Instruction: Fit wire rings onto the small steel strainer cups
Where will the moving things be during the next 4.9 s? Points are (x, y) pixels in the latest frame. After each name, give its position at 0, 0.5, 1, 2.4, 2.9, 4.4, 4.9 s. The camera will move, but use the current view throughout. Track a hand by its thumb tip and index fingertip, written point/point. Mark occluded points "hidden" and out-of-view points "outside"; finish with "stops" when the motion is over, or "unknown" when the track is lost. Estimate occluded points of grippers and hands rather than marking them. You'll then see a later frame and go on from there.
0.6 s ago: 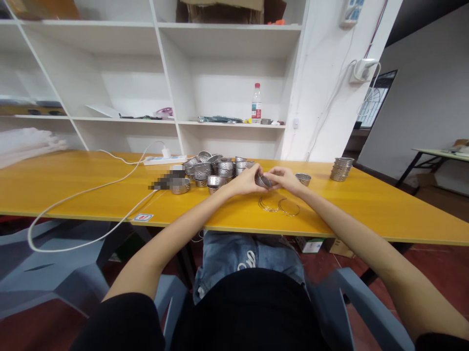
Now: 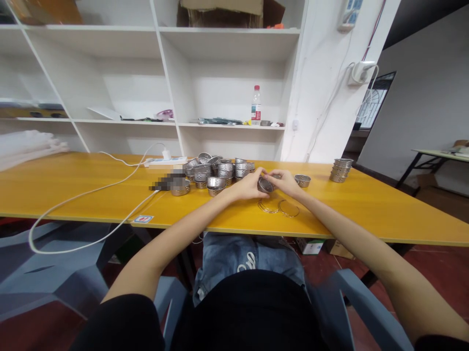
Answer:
small steel strainer cup: (265, 184) (254, 183) (251, 183) hidden hidden hidden hidden
thin wire ring: hidden hidden hidden (272, 202) (272, 183) (269, 175) (268, 176)
left hand: (269, 198)/(268, 176) (256, 191)/(255, 183) (258, 188)/(248, 186) (263, 185)/(262, 182) (259, 191)/(273, 182) (273, 195)/(268, 173) (273, 195)/(269, 175)
right hand: (263, 176)/(264, 180) (258, 185)/(258, 185) (260, 184)/(260, 184) (275, 205)/(276, 204) (275, 188)/(277, 187) (267, 174)/(269, 173) (267, 174)/(270, 174)

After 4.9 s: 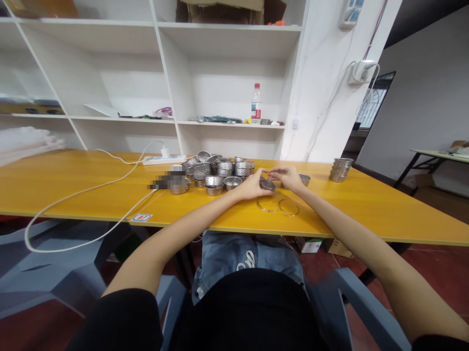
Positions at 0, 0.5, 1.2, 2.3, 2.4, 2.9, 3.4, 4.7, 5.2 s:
left hand: (273, 194)/(269, 174) (272, 194)/(269, 173) (272, 194)/(268, 173) (273, 193)/(268, 175) (273, 192)/(266, 176) (271, 190)/(262, 178) (272, 190)/(262, 181) (271, 191)/(261, 181) (274, 195)/(268, 176)
right hand: (267, 173)/(270, 173) (269, 174)/(268, 174) (270, 173)/(269, 174) (274, 176)/(264, 177) (273, 177)/(262, 176) (272, 179)/(261, 178) (271, 179)/(262, 178) (272, 181)/(263, 181) (268, 179)/(264, 180)

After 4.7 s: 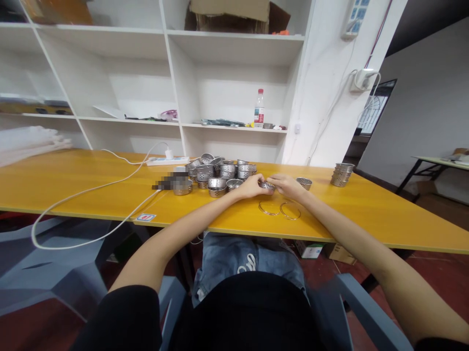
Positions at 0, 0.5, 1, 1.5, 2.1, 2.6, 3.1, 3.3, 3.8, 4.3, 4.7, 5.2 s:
small steel strainer cup: (267, 185) (271, 188) (269, 188) (263, 185) hidden hidden (256, 184) stops
thin wire ring: hidden hidden hidden hidden (289, 213) (287, 211) (298, 182) (297, 177) (291, 179) (288, 176) stops
left hand: (273, 194)/(263, 184) (276, 199)/(270, 179) (276, 199)/(272, 179) (266, 194)/(264, 183) (264, 187)/(265, 184) (268, 189)/(271, 185) (278, 187)/(280, 182) (292, 192)/(296, 187) (292, 198)/(283, 189) (290, 195)/(284, 179) (290, 194)/(283, 175) (288, 193)/(282, 175)
right hand: (274, 184)/(265, 184) (269, 182)/(266, 183) (269, 187)/(265, 190) (276, 181)/(284, 187) (284, 218)/(289, 213) (285, 214)/(288, 211) (295, 182)/(298, 179) (298, 180)/(298, 176) (287, 173)/(290, 173) (288, 176)/(288, 172) (286, 178)/(286, 177) (286, 178)/(285, 176)

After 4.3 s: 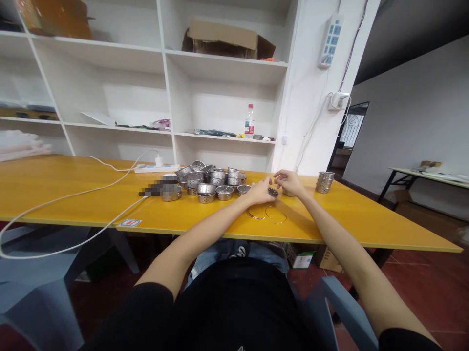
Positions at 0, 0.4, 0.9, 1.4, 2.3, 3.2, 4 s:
small steel strainer cup: (273, 192) (272, 191) (270, 191) (270, 189) (270, 188) (269, 184) (268, 183)
left hand: (277, 200)/(271, 185) (276, 199)/(270, 181) (275, 198)/(269, 181) (276, 196)/(270, 179) (275, 196)/(270, 179) (277, 192)/(268, 181) (275, 190)/(266, 179)

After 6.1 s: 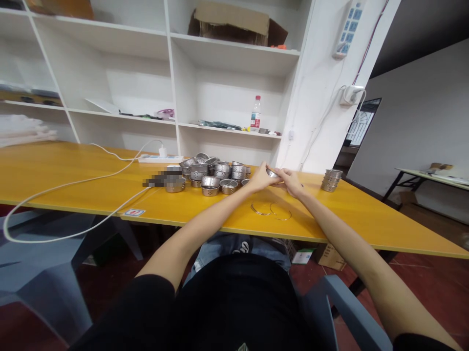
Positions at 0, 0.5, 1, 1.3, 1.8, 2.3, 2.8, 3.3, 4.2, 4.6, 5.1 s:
small steel strainer cup: (272, 174) (273, 173) (274, 175) (274, 175) (276, 175) (269, 174) (253, 183) hidden hidden (251, 181) (251, 181)
thin wire ring: hidden hidden hidden hidden hidden hidden hidden hidden (264, 206) (276, 204) (298, 184)
left hand: (284, 181)/(270, 171) (281, 182)/(271, 171) (281, 184)/(271, 172) (281, 183)/(271, 172) (283, 186)/(279, 164) (273, 179)/(271, 166) (259, 184)/(257, 176) (277, 181)/(278, 178) (273, 178)/(275, 174) (267, 205)/(268, 199) (306, 239)/(290, 210)
right hand: (276, 169)/(280, 176) (274, 170)/(281, 176) (273, 171)/(281, 177) (274, 171)/(281, 177) (273, 170)/(277, 172) (277, 170)/(281, 172) (278, 207)/(282, 207) (272, 209)/(273, 204) (269, 209)/(270, 206) (283, 208)/(282, 206) (297, 187)/(299, 186)

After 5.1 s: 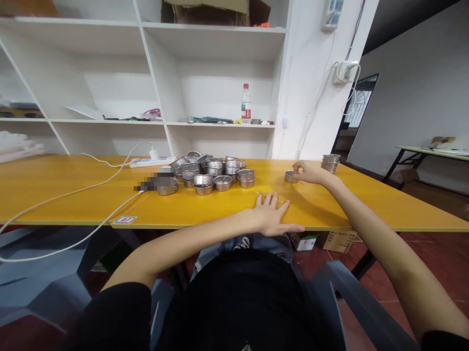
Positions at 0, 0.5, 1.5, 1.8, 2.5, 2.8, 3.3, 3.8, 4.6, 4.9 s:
small steel strainer cup: (291, 176) (292, 177) (283, 180) (280, 178) (277, 170) (277, 171) (279, 171) (278, 169) (275, 167) (275, 168)
thin wire ring: (295, 173) (291, 168) (283, 172) (281, 172) (279, 163) (278, 164) (277, 164) (276, 162) hidden hidden
left hand: (305, 228)/(288, 200) (296, 187)/(287, 185) (285, 186)/(282, 185) unknown
right hand: (295, 176)/(297, 174) (290, 168)/(291, 168) (285, 170)/(283, 165) (280, 174)/(279, 170) (281, 162)/(280, 161) (279, 162)/(276, 162) (280, 162)/(278, 162) (282, 161)/(276, 162) (286, 165)/(272, 162) (284, 166)/(269, 163)

